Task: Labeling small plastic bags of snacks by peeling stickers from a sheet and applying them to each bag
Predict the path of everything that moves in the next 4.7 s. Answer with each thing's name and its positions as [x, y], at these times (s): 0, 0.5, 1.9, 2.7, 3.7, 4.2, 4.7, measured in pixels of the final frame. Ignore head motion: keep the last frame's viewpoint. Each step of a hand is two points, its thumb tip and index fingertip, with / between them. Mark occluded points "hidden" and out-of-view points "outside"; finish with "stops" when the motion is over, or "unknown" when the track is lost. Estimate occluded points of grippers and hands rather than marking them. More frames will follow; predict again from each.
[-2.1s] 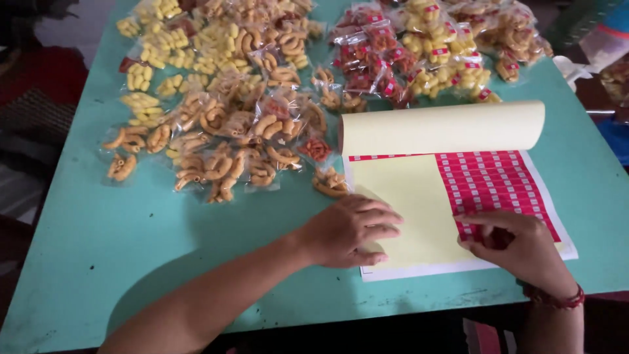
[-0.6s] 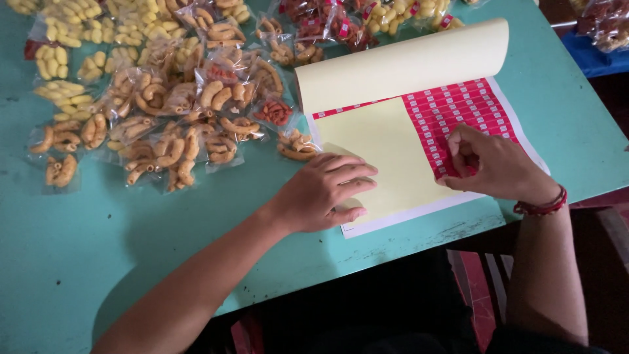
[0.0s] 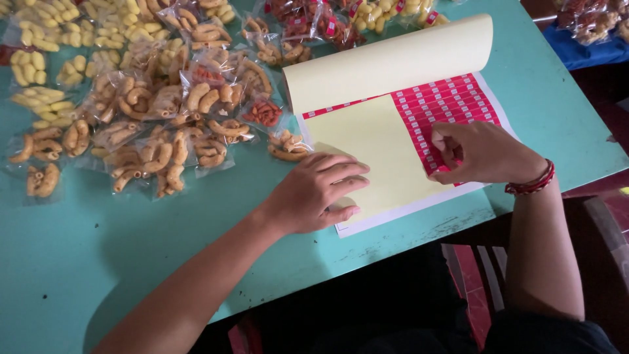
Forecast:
small red label sticker: [437, 175] [437, 175] [438, 170] [449, 167] [456, 159] [328, 138] [323, 153]
left hand: [357, 208]/[367, 182] [357, 208]/[366, 182] [357, 208]/[366, 182] [357, 209]/[365, 183] [356, 209]/[364, 182] [333, 160]/[307, 132] [329, 146]/[309, 151]
right hand: [434, 178]/[448, 160] [434, 179]/[446, 158] [440, 172]/[437, 162] [458, 169]/[443, 161] [467, 152]/[464, 156] [339, 137]/[342, 146] [332, 152]/[342, 156]

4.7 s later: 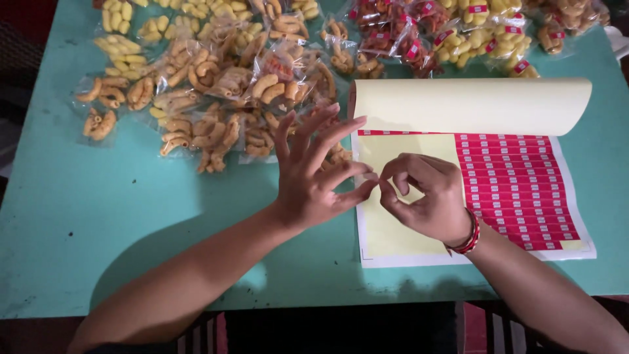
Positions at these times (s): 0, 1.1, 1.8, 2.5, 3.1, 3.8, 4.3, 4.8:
clear bag of orange macaroni-shaped snacks: [268, 88] [268, 88] [264, 89] [339, 126] [360, 157] [367, 164] stops
small red label sticker: [374, 177] [377, 180] [377, 163] [390, 153] [384, 163] [375, 167] stops
left hand: [381, 171]/[360, 172] [384, 190]/[372, 183] [284, 86]/[246, 83] [345, 137]/[333, 99] [365, 170]/[363, 138] [378, 183]/[372, 148] [378, 180]/[373, 147] [374, 177]/[371, 150]
right hand: [384, 179]/[393, 186] [379, 179]/[378, 179] [392, 159]/[388, 162] [403, 156]/[402, 153] [394, 163]/[397, 159] [383, 169]/[390, 169] stops

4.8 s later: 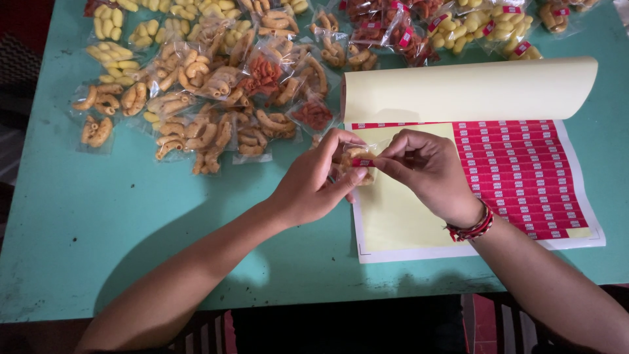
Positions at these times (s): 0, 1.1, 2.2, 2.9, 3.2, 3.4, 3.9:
left hand: [362, 172]/[360, 145] [356, 167]/[359, 141] [359, 165]/[354, 137] [359, 166]/[359, 160] [358, 167]/[361, 162] [356, 166]/[360, 160] [347, 165]/[355, 161]
right hand: [373, 163]/[379, 163] [373, 165]/[378, 162] [376, 160]/[380, 147] [370, 162]/[377, 160] [376, 157]/[385, 161] [378, 157]/[385, 164] [379, 157]/[379, 165]

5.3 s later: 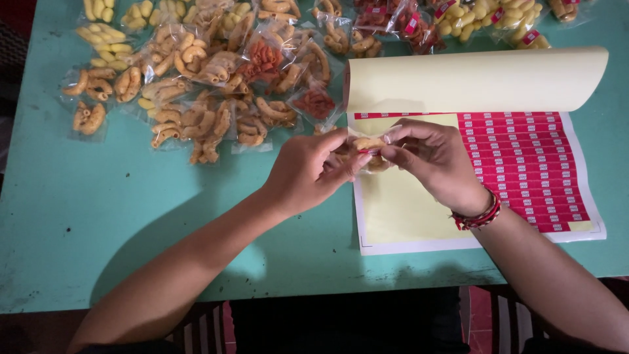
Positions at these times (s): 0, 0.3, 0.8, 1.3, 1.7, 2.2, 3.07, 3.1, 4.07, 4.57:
clear bag of orange macaroni-shaped snacks: [371, 151] [371, 153] [371, 153] [368, 151] [368, 151] [366, 149] [370, 150] [370, 150] [553, 50] [625, 10]
small red label sticker: [371, 150] [371, 153] [371, 152] [371, 152] [371, 151] [370, 150] [373, 150] [373, 150] [558, 45] outside
left hand: [365, 157]/[359, 151] [365, 158]/[362, 150] [356, 162]/[361, 153] [359, 156]/[358, 151] [360, 154]/[356, 157] [355, 154]/[351, 153] [355, 155]/[358, 153] [355, 156]/[358, 153] [391, 233]/[417, 194] [403, 236]/[415, 200]

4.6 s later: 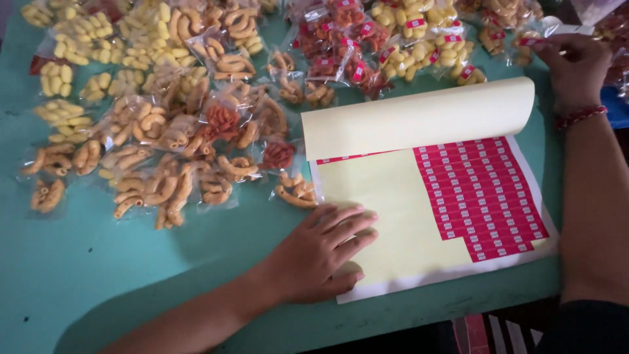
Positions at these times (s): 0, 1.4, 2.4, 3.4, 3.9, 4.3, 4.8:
clear bag of orange macaroni-shaped snacks: [528, 46] [510, 48] stops
small red label sticker: [530, 41] [513, 41] stops
left hand: [365, 275]/[375, 236] [351, 266]/[364, 231] stops

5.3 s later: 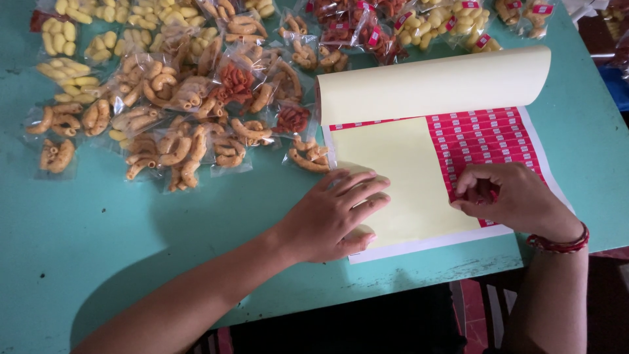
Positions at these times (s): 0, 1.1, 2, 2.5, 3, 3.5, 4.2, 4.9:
small red label sticker: [459, 201] [462, 199] [470, 193] [476, 184] [352, 166] [347, 173] [355, 180] [356, 180]
left hand: [374, 235]/[385, 201] [375, 236]/[386, 201] [373, 236]/[386, 200] [375, 236]/[389, 198] [358, 185]/[332, 155] [350, 173]/[334, 171] [354, 189]/[346, 179] [353, 191]/[351, 178]
right hand: [456, 204]/[457, 203] [466, 197]/[460, 199] [474, 189]/[471, 193] [487, 177]/[484, 180] [369, 159]/[363, 170] [359, 168]/[362, 178] [365, 172]/[348, 172] [357, 182]/[356, 178]

